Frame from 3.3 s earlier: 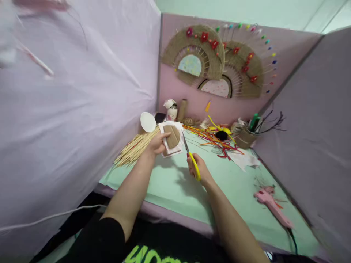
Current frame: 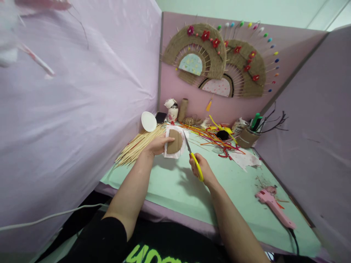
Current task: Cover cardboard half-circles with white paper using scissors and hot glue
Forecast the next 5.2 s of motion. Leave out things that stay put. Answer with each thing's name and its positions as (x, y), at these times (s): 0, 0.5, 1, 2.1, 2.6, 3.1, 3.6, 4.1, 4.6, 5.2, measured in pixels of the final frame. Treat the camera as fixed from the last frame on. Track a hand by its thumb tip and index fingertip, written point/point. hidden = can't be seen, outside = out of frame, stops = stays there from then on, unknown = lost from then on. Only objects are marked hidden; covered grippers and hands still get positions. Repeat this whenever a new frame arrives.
yellow and red handled scissors: (192, 156) (194, 156) (194, 157) (194, 158) (193, 159) (194, 160) (193, 160) (194, 160) stops
cardboard half-circle on white paper: (174, 142) (174, 141) (174, 144) (172, 146) (172, 149) (170, 149) (171, 150) (170, 150) (170, 152) (170, 155)
left hand: (176, 139)/(179, 135) (176, 139)/(178, 134) (176, 142)/(180, 139) (173, 140)/(177, 140) (174, 143)/(177, 143) (173, 144)/(175, 144) (173, 144)/(177, 144) (173, 144)/(176, 144) (174, 145)/(176, 145) (175, 148)/(177, 148)
right hand: (187, 159)/(192, 162) (190, 161)/(195, 163) (190, 162)/(194, 163) (191, 164)/(196, 165) (190, 166)/(194, 165) (191, 167)/(196, 166) (191, 168)/(194, 165) (191, 167)/(196, 166) (193, 169)/(197, 166) (192, 170)/(197, 168)

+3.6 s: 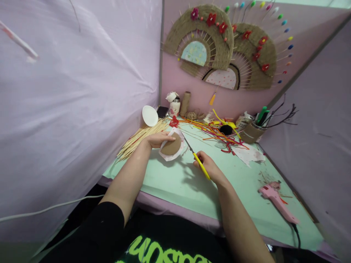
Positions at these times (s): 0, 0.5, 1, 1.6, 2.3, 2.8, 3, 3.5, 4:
cardboard half-circle on white paper: (173, 145) (172, 145) (172, 147) (171, 149) stops

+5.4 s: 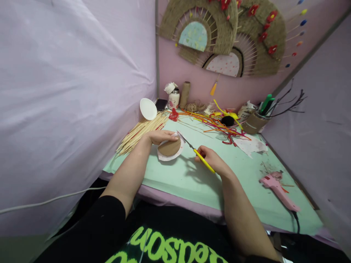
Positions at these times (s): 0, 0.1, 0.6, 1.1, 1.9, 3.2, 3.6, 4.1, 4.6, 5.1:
yellow and red handled scissors: (197, 152) (197, 152) (197, 151) (212, 140) (208, 142) (216, 141) (216, 141) stops
cardboard half-circle on white paper: (171, 147) (170, 147) (170, 147) (184, 144) (192, 141) (191, 140) (190, 134) (196, 138) (192, 150) (196, 141)
left hand: (177, 140)/(180, 139) (177, 140)/(180, 139) (177, 141)/(181, 140) (189, 134)/(189, 135) (190, 137)/(197, 128) (196, 139)/(199, 135) (194, 134)/(194, 129) (182, 122)/(198, 133) (194, 147)/(198, 145) (198, 139)/(201, 135)
right hand: (195, 158)/(198, 157) (194, 158)/(199, 157) (194, 157)/(201, 157) (210, 135)/(203, 144) (198, 145)/(201, 145) (205, 139)/(209, 142) (204, 139)/(210, 141) (207, 140)/(214, 140) (208, 139)/(214, 140) (207, 139)/(210, 141)

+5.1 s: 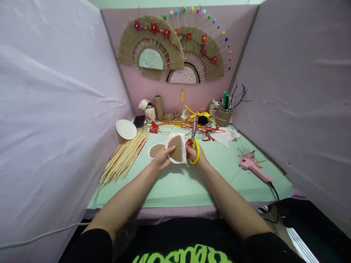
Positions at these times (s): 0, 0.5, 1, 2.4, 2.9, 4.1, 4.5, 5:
yellow and red handled scissors: (194, 142) (196, 141) (203, 140) (178, 155) stops
cardboard half-circle on white paper: (176, 148) (178, 152) (180, 156) (154, 136) (156, 137) (151, 136) stops
left hand: (177, 147)/(179, 142) (181, 150)/(183, 146) (183, 155)/(183, 148) (154, 134)/(151, 128) (156, 136)/(154, 130) (152, 134)/(149, 128) stops
right hand: (184, 144)/(188, 145) (185, 143)/(190, 144) (190, 141)/(195, 141) (173, 156)/(177, 160) (173, 156)/(178, 161) (172, 157)/(179, 163) stops

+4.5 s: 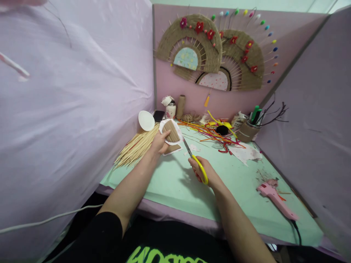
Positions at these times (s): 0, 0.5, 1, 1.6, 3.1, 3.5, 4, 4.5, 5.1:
cardboard half-circle on white paper: (171, 132) (170, 132) (172, 133) (175, 134) (176, 136) (176, 136) (178, 138) stops
left hand: (172, 130)/(170, 124) (172, 130)/(169, 124) (173, 130)/(171, 124) (177, 132)/(174, 125) (179, 134)/(177, 127) (179, 134)/(176, 127) (182, 136)/(180, 129) stops

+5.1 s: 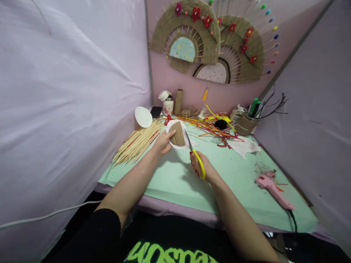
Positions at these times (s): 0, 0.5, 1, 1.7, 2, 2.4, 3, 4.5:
cardboard half-circle on white paper: (177, 134) (179, 136) (181, 137) (178, 138) (180, 139) (182, 140) (181, 140) (180, 143)
left hand: (178, 130)/(178, 126) (180, 132)/(180, 127) (181, 134)/(182, 129) (179, 131)/(180, 129) (181, 134)/(181, 130) (183, 136)/(183, 130) (183, 136)/(183, 131) (183, 137)/(184, 133)

